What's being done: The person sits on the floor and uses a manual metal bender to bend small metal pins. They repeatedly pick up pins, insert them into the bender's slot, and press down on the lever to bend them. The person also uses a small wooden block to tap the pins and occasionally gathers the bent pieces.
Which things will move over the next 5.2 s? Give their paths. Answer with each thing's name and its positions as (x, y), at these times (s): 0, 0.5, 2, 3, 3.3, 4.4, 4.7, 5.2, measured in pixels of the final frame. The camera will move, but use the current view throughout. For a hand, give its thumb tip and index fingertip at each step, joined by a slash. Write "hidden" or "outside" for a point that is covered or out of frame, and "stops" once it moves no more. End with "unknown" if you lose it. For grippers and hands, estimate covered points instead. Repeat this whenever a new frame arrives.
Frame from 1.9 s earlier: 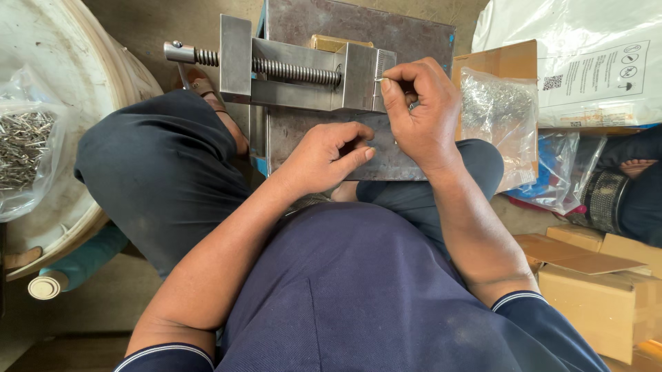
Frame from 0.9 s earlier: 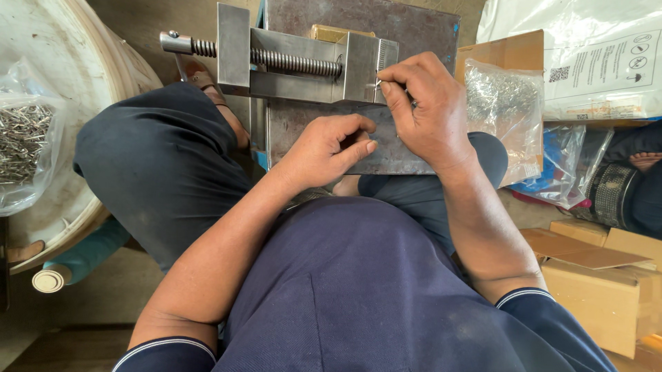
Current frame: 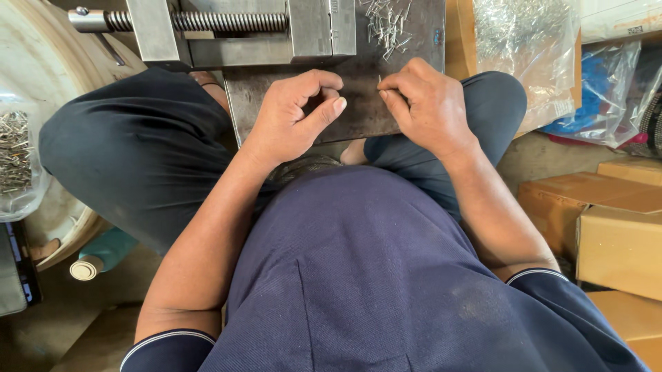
small metal pin: (380, 81) (346, 103) hidden hidden hidden hidden hidden hidden
small cluster of metal pins: hidden hidden (390, 47) (376, 76) (371, 76) stops
small metal pin: hidden hidden hidden hidden (386, 75) (343, 35) (330, 23) hidden
left hand: (343, 102)/(339, 89) (343, 110)/(338, 107) (341, 106)/(339, 90) (348, 87)/(341, 83) (350, 102)/(341, 89) stops
right hand: (385, 92)/(386, 89) (361, 97)/(359, 97) (400, 62)/(401, 45) (399, 80)/(400, 66) (392, 82)/(395, 77) (360, 36)/(364, 29) (337, 18)/(342, 11) (406, 55)/(405, 46)

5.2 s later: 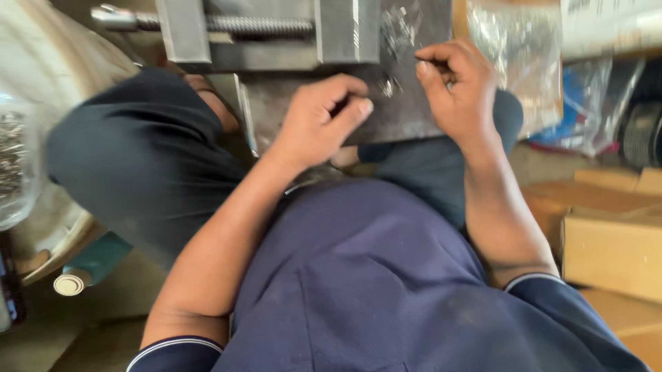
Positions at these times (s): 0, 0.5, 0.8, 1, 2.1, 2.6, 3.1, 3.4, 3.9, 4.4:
small metal pin: hidden (402, 75) (406, 78) (403, 94) (380, 38) (371, 30) hidden hidden hidden hidden
left hand: (368, 107)/(364, 99) (367, 105)/(364, 97) (370, 107)/(367, 96) (374, 112)/(373, 86) (365, 99)/(366, 98) (372, 105)/(369, 100) (372, 105)/(370, 98) (366, 102)/(362, 96) (364, 101)/(362, 94) (369, 104)/(367, 95)
right hand: (423, 63)/(422, 55) (408, 90)/(410, 82) (410, 85)/(414, 85) (418, 93)/(416, 94) (391, 34)/(397, 28) (379, 24)/(385, 20) (391, 31)/(393, 23) (420, 75)/(421, 66) (401, 93)/(402, 84) (400, 95)/(402, 93)

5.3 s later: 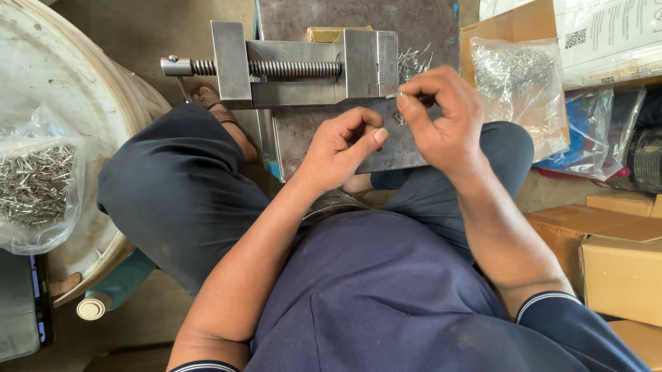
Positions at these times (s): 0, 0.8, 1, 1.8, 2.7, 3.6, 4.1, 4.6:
small metal pin: hidden hidden hidden (406, 121) (386, 134) (381, 88) hidden hidden
right hand: (404, 95)/(410, 90) (422, 102)/(426, 95) (417, 126)/(419, 119) (415, 123)/(415, 120) (396, 135)/(395, 129) (392, 87)/(394, 84) (415, 132)/(417, 125) (407, 125)/(410, 111)

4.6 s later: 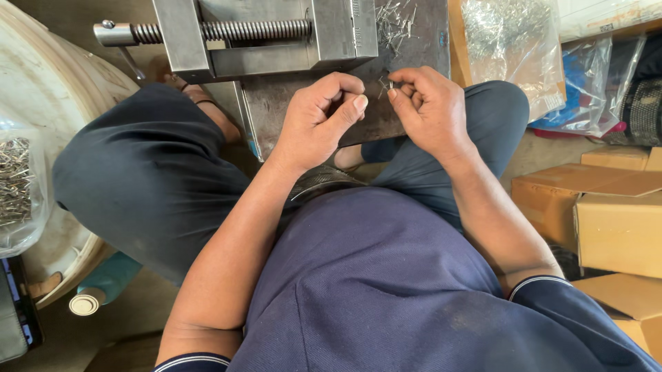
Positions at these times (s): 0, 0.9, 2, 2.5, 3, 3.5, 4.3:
small metal pin: (391, 86) (382, 96) (386, 80) (388, 86) (388, 90) (377, 101) (372, 104)
left hand: (363, 102)/(364, 99) (367, 107)/(365, 101) (367, 107)/(364, 102) (366, 107)/(363, 102) (368, 107)/(365, 103) (374, 115)/(374, 108) (370, 117)/(370, 117)
right hand: (393, 94)/(396, 77) (385, 88)/(386, 80) (391, 79)/(392, 69) (392, 78)/(391, 70) (389, 84)/(394, 80) (384, 97)/(391, 94) (378, 107)/(382, 102)

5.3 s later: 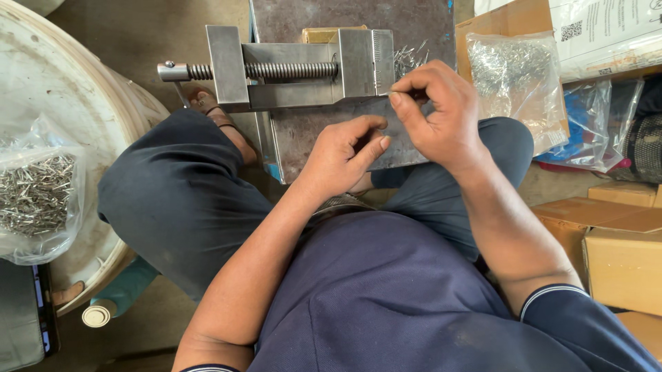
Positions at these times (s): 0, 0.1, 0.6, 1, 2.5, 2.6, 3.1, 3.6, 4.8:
small metal pin: hidden hidden hidden hidden (403, 113) (403, 113) (400, 119) (404, 119) (393, 89)
right hand: (395, 94)/(402, 89) (391, 91)/(398, 85) (389, 85)/(395, 82) (388, 81)/(395, 78) (425, 123)/(426, 117) (420, 126)/(421, 119) (403, 124)/(402, 117) (406, 123)/(407, 116) (400, 90)/(406, 85)

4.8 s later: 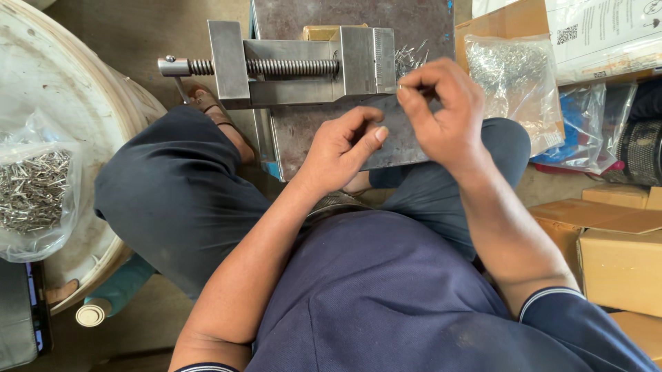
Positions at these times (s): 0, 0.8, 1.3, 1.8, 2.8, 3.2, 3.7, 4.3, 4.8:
small metal pin: hidden (410, 111) (413, 111) (405, 113) (406, 121) (388, 131) (384, 83) (382, 80) (375, 84)
left hand: (383, 134)/(382, 121) (383, 137)/(379, 115) (382, 136)/(381, 118) (382, 137)/(381, 118) (385, 136)/(381, 117) (379, 134)/(375, 141) (381, 136)/(378, 124) stops
right hand: (402, 87)/(409, 82) (422, 84)/(425, 74) (413, 115)/(418, 105) (417, 107)/(420, 108) (427, 120)/(420, 121) (399, 127)/(396, 128) (393, 79)/(402, 77) (387, 80)/(393, 75) (385, 82)/(390, 77)

